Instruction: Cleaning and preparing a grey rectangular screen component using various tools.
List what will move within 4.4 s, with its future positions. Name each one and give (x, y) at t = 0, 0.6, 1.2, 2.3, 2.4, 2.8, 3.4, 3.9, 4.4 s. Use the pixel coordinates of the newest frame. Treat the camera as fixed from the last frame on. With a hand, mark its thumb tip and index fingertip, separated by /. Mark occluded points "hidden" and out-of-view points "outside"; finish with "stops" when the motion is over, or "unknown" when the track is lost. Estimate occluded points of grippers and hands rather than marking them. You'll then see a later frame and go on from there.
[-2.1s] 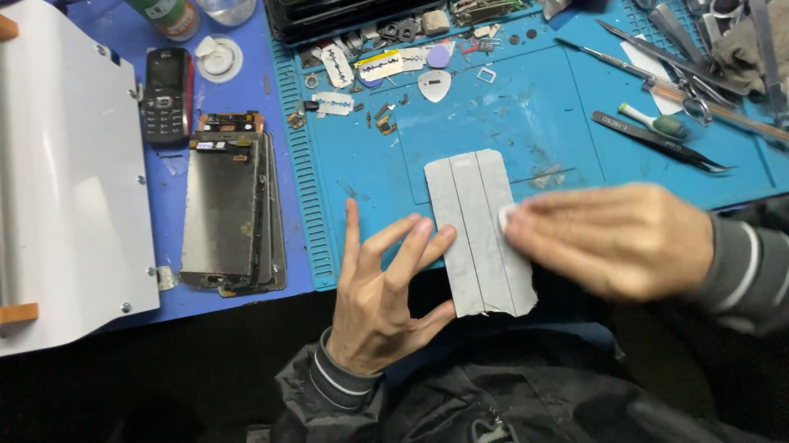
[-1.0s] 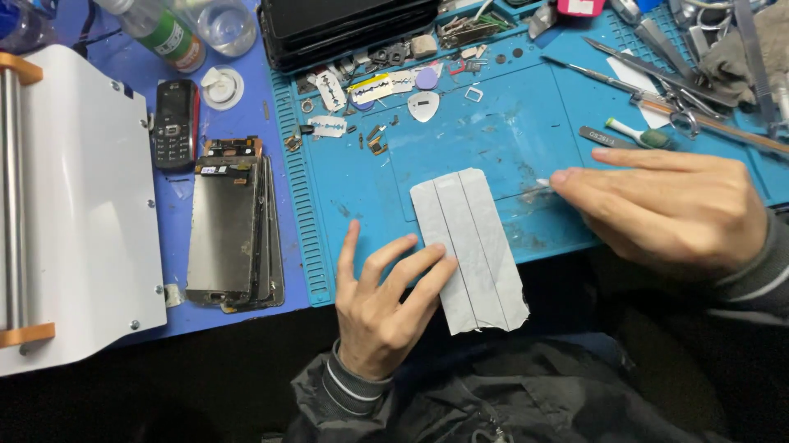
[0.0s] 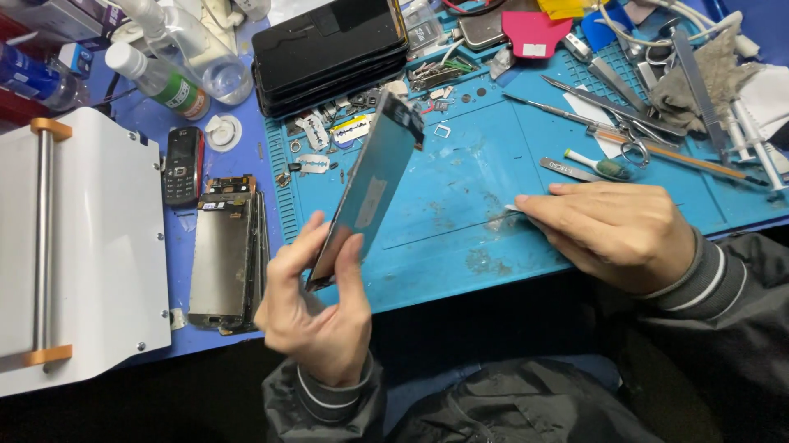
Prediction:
grey tape-covered phone screen: (367, 187) (449, 260) (439, 263) stops
white plastic pry pick with holes: (512, 208) (507, 209) (450, 285) (453, 255) (453, 254) (456, 226) (451, 203) (444, 223) (418, 260)
left hand: (365, 239)/(332, 226) (457, 299)/(465, 291) (446, 319)/(453, 312) (443, 319)/(448, 317) (442, 319)/(447, 316) (443, 319)/(446, 316) (443, 322)/(447, 319) (441, 322)/(445, 320) (442, 327)/(445, 328)
right hand: (548, 224)/(526, 202) (544, 222)/(521, 202) (481, 316)/(459, 293) (482, 282)/(458, 261) (482, 281)/(457, 261) (484, 260)/(463, 244) (471, 246)/(454, 234) (469, 249)/(449, 234) (449, 268)/(429, 254)

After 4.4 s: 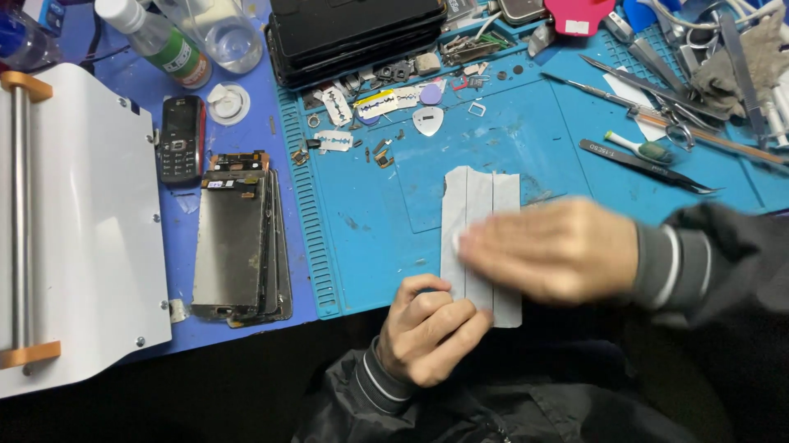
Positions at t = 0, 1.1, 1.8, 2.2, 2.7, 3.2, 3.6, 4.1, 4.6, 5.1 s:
white plastic pry pick with holes: (459, 242) (443, 241) (468, 224) (502, 282) (451, 269) (450, 184) (437, 266) (447, 252) (450, 214) (457, 183)
right hand: (492, 251)/(472, 236) (474, 250)/(453, 233) (493, 258)/(470, 238) (546, 315)/(516, 295) (490, 300)/(462, 275) (477, 228)/(451, 212) (474, 280)/(446, 259) (478, 270)/(453, 248) (475, 244)/(451, 228) (476, 221)/(455, 208)

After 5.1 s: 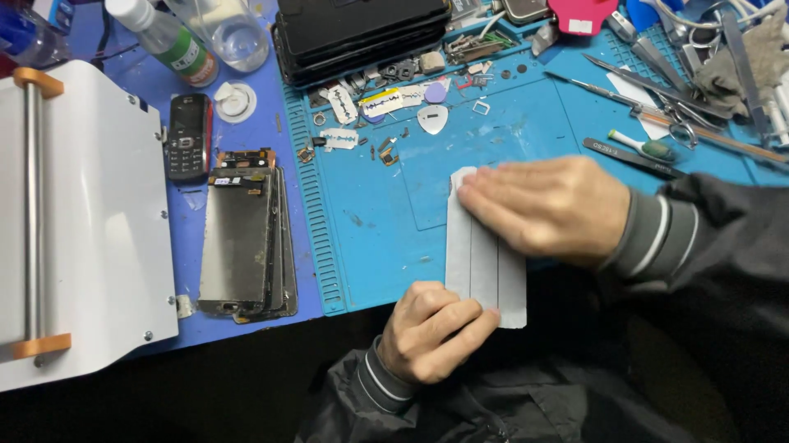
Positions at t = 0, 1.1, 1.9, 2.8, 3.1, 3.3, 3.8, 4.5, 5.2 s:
grey tape-covered phone screen: (486, 247) (486, 249) (449, 240) (503, 240) (504, 244) (498, 248) (498, 250) stops
white plastic pry pick with holes: (462, 180) (518, 171) (566, 197) (568, 147) (541, 156) (534, 165) (526, 176) stops
left hand: (487, 319)/(497, 313) (491, 315)/(498, 314) (477, 287)/(417, 206) (509, 225)/(474, 178) (517, 229)/(504, 179) (514, 226)/(502, 191) (513, 227)/(501, 197) stops
right hand: (482, 217)/(461, 205) (554, 196)/(533, 185) (596, 200)/(579, 191) (589, 151)/(597, 113) (553, 153)/(549, 129) (547, 161)/(545, 139) (535, 175)/(525, 160) stops

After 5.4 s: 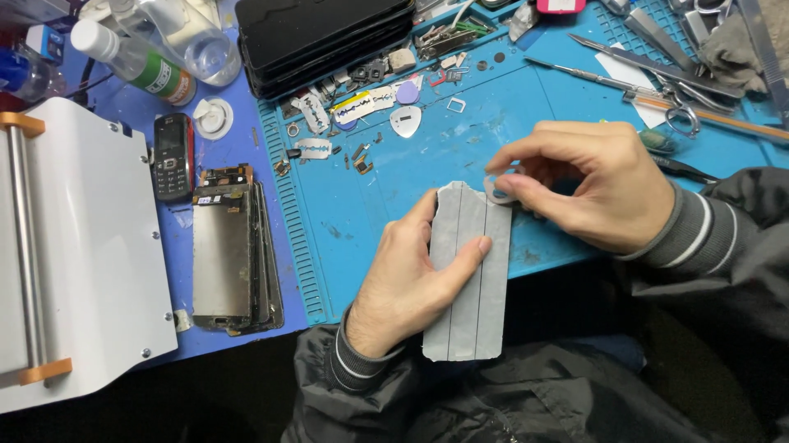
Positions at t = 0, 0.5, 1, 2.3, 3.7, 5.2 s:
grey tape-covered phone screen: (469, 272) (467, 274) (467, 275) (465, 277) (466, 277) (420, 168)
white plastic pry pick with holes: (499, 187) (494, 193) (499, 187) (498, 201) (501, 194) (493, 211)
left hand: (480, 246)/(470, 217) (481, 249)/(469, 217) (482, 251)/(471, 218) (482, 256)/(468, 221) (482, 257)/(470, 223) (434, 213)/(326, 140)
right hand: (506, 185)/(497, 171) (506, 182)/(493, 174) (507, 182)/(496, 171) (515, 194)/(492, 184) (513, 189)/(498, 174) (509, 201)/(496, 185)

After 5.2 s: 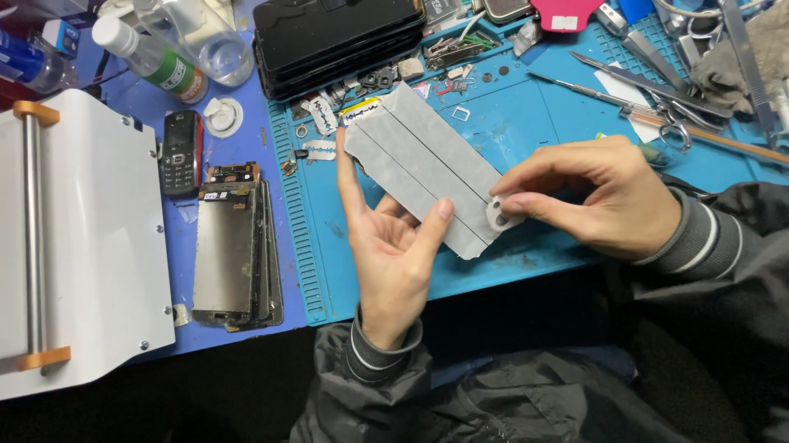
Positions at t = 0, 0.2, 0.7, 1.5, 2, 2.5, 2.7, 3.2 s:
grey tape-covered phone screen: (432, 170) (461, 175) (504, 256) (510, 256) (487, 285) (492, 281) stops
white plastic pry pick with holes: (501, 214) (541, 151) (555, 177) (522, 193) (546, 147) (522, 177) (512, 187) (510, 192)
left hand: (444, 214)/(341, 140) (419, 213)/(341, 143) (430, 244)/(488, 208) (481, 255)/(473, 179) (478, 238)/(479, 213) (479, 236)/(483, 206) (485, 237)/(490, 205) (488, 242)/(493, 208)
right hand: (517, 204)/(504, 189) (547, 150)/(550, 123) (566, 172)/(564, 145) (536, 191)/(528, 167) (553, 143)/(552, 122) (529, 187)/(524, 151) (525, 191)/(516, 164) (523, 193)/(512, 172)

